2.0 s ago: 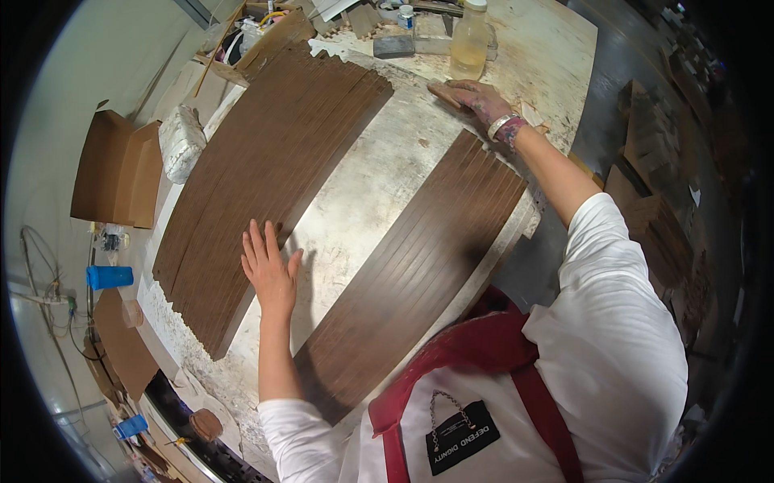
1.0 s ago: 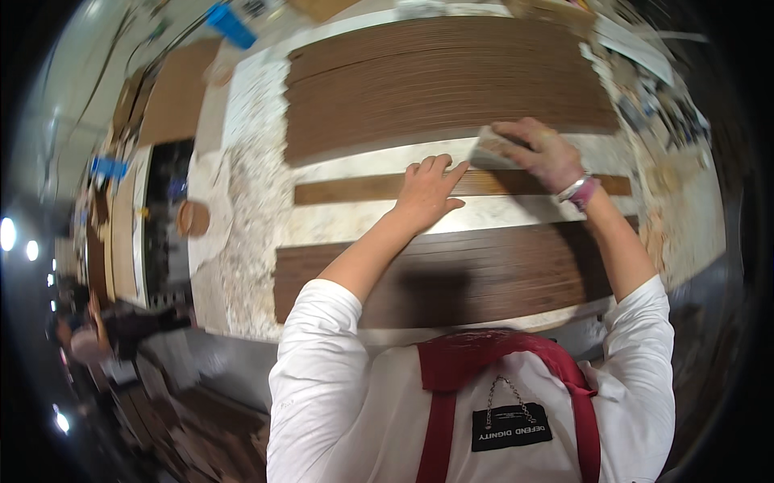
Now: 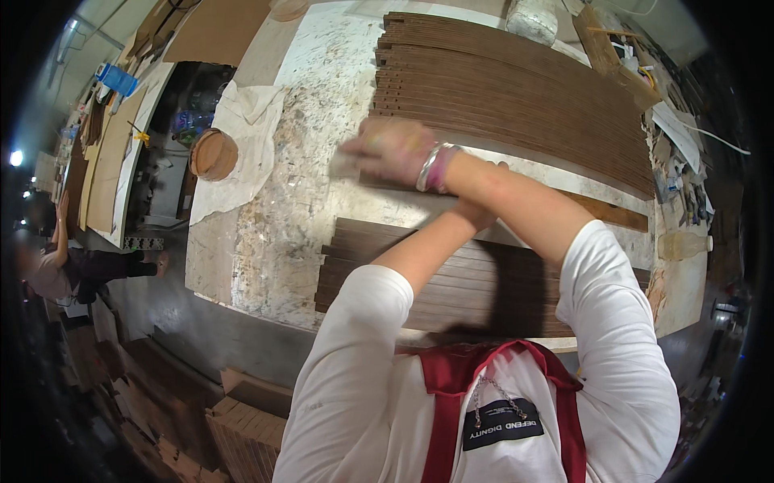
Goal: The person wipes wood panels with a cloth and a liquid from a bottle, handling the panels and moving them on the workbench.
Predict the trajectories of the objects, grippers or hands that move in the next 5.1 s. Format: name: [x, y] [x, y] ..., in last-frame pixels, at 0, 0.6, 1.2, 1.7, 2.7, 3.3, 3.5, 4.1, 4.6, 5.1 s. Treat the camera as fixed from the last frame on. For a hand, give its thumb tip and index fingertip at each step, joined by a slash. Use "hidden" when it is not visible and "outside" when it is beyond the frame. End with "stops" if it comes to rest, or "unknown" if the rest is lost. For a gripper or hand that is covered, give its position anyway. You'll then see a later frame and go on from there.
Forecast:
small sanding block: [345, 162] [534, 176] [647, 226] [655, 249] [635, 204] [371, 141] [407, 135] [652, 238] [650, 242] [344, 179]
long brown wood strip: [514, 196] [515, 197] [524, 197] [513, 241] [498, 242] stops
long brown wood strip: [520, 149] [520, 149] [520, 149] [520, 149] [493, 192] [521, 204] [513, 207] [513, 193] [504, 190] [507, 199]
left hand: [516, 198]/[516, 182] [530, 214]/[530, 188] [532, 216]/[541, 189] [542, 234]/[545, 218] [544, 214]/[558, 191] [539, 216]/[542, 199] [533, 199]/[535, 183] [526, 213]/[537, 186] [524, 212]/[536, 187] [541, 214]/[544, 191]
right hand: [362, 164]/[354, 152] [547, 185]/[545, 164] [651, 227]/[648, 226] [662, 250]/[656, 245] [641, 213]/[639, 202] [371, 162]/[373, 155] [424, 141]/[417, 126] [655, 234]/[652, 234] [653, 239]/[653, 237] [357, 187]/[349, 178]

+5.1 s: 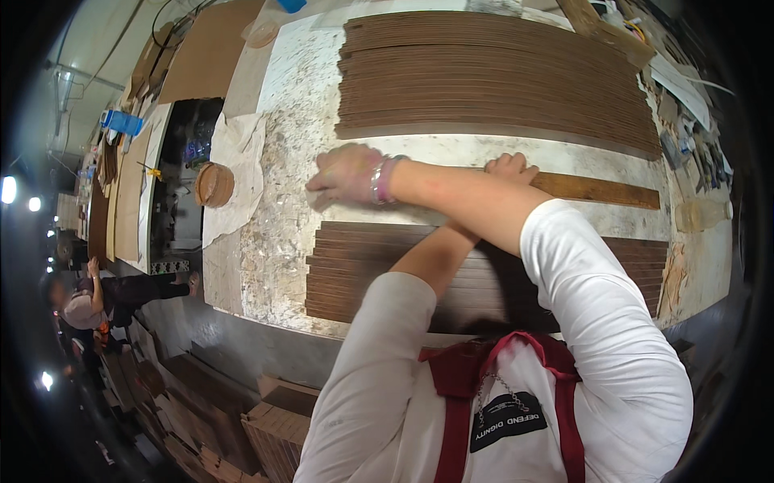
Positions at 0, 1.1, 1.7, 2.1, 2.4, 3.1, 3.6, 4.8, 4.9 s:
small sanding block: [318, 193] [666, 191] [643, 164] [335, 167] [343, 128] [373, 142] [656, 181] [671, 224] [675, 222]
long brown wood strip: [508, 184] [503, 223] stops
long brown wood strip: [505, 134] [521, 149] [500, 156] [515, 180] [510, 194] [507, 171] [518, 167] [514, 198] [515, 196]
left hand: [531, 196]/[532, 171] [539, 184]/[549, 151] [534, 176]/[548, 150] [525, 184]/[523, 159] [540, 176]/[545, 167] [521, 177]/[527, 156] [532, 187]/[545, 157] [539, 207]/[542, 195] [540, 204]/[543, 193]
right hand: [330, 198]/[324, 191] [671, 188]/[668, 185] [645, 171]/[645, 163] [344, 173]/[347, 163] [350, 128]/[346, 123] [395, 146]/[393, 135] [656, 178]/[656, 179] [676, 225]/[671, 221] [679, 222]/[674, 217]

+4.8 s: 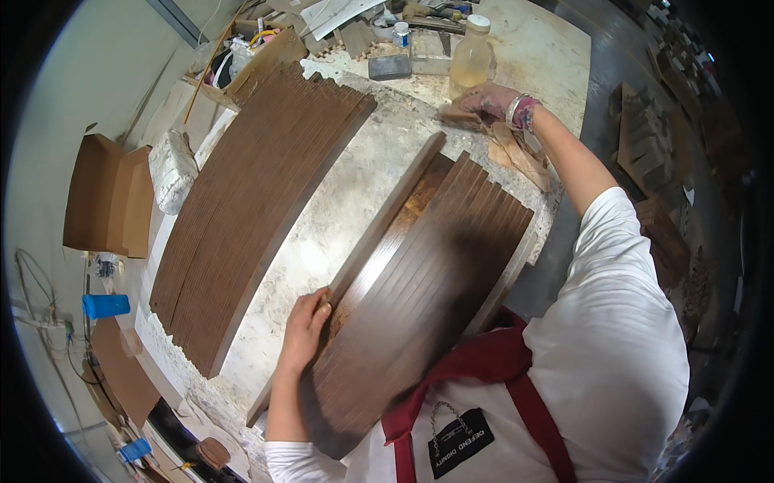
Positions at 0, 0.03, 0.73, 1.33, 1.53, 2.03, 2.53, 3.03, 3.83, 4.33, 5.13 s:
small sanding block: [458, 115] [456, 111] [444, 136] [445, 129] [447, 129] [434, 109] [425, 125] [393, 106] [243, 403] [228, 392] [240, 403]
long brown wood strip: [377, 262] [377, 262] [377, 262] [367, 275] [366, 278] hidden hidden hidden hidden hidden hidden
long brown wood strip: [352, 264] [350, 263] [343, 252] [356, 259] [353, 257] [361, 286] [363, 277] stops
long brown wood strip: [288, 226] [288, 226] [288, 226] [288, 226] [288, 226] [288, 226] [294, 231] [309, 232] [324, 255] [334, 265] [328, 251]
left hand: [327, 308]/[325, 291] [325, 305]/[323, 289] [307, 294]/[312, 293] [318, 303]/[333, 302] [316, 300]/[319, 288] [343, 322]/[338, 306] [309, 269]/[278, 241] [301, 262]/[284, 240] [292, 309]/[280, 294] [293, 308]/[280, 291] [301, 305]/[282, 282]
right hand: [461, 110]/[457, 111] [458, 107]/[453, 107] [461, 127]/[444, 122] [458, 119]/[437, 118] [461, 119]/[441, 117] [451, 102]/[437, 101] [438, 111]/[424, 113] [389, 108]/[400, 103] [246, 409]/[242, 403] [236, 396]/[232, 392] [242, 399]/[240, 398]

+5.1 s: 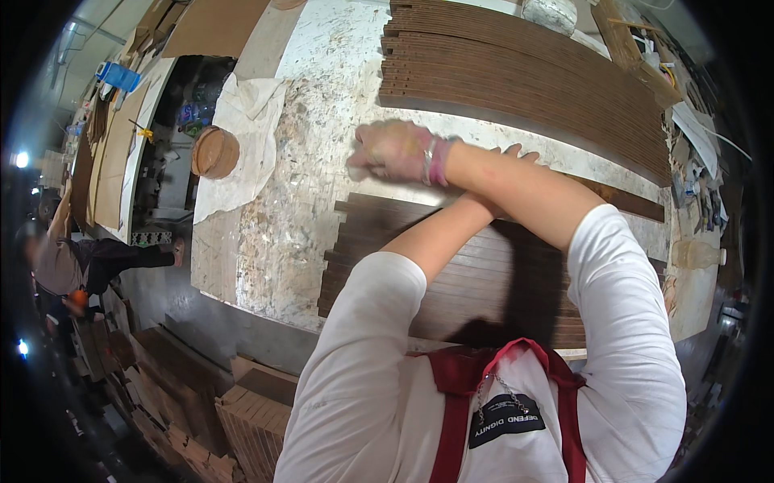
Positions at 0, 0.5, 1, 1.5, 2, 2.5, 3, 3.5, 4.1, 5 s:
small sanding block: [358, 163] [369, 120] [673, 216] [658, 239] [670, 246] [668, 197] [665, 193] [361, 149] [355, 120] [662, 201]
long brown wood strip: [526, 181] [531, 178] [539, 173] [533, 173] [525, 216] [510, 219] stops
long brown wood strip: [532, 129] [532, 129] [532, 129] [532, 129] [532, 129] [535, 145] [520, 151] [522, 168] [521, 157] [523, 165]
left hand: [534, 193]/[543, 165] [533, 206]/[545, 168] [551, 191]/[560, 159] [563, 192]/[569, 167] [568, 224]/[567, 211] [555, 172]/[565, 144] [550, 175]/[565, 152] [529, 173]/[527, 157] [532, 169]/[536, 147] [543, 174]/[550, 145]
right hand: [369, 164]/[364, 160] [372, 127]/[369, 121] [673, 212]/[669, 207] [663, 235]/[660, 232] [673, 248]/[671, 240] [671, 194]/[668, 196] [665, 195]/[663, 190] [363, 151]/[363, 139] [362, 127]/[361, 114] [657, 206]/[658, 194]

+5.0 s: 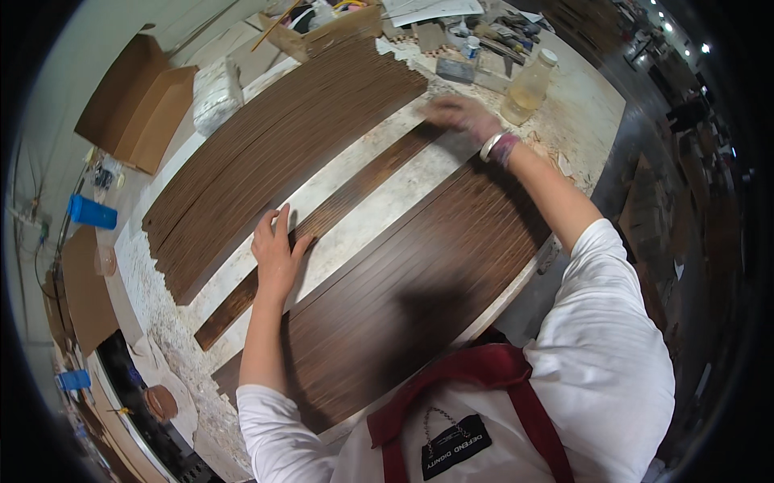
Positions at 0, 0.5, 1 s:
small sanding block: [433, 114] [472, 136] [482, 124]
long brown wood strip: [322, 221] [324, 215] [360, 227]
left hand: [304, 241]/[288, 216] [318, 232]/[304, 211] [318, 263]/[319, 246]
right hand: [430, 126]/[427, 112] [469, 131]/[468, 124] [477, 126]/[471, 117]

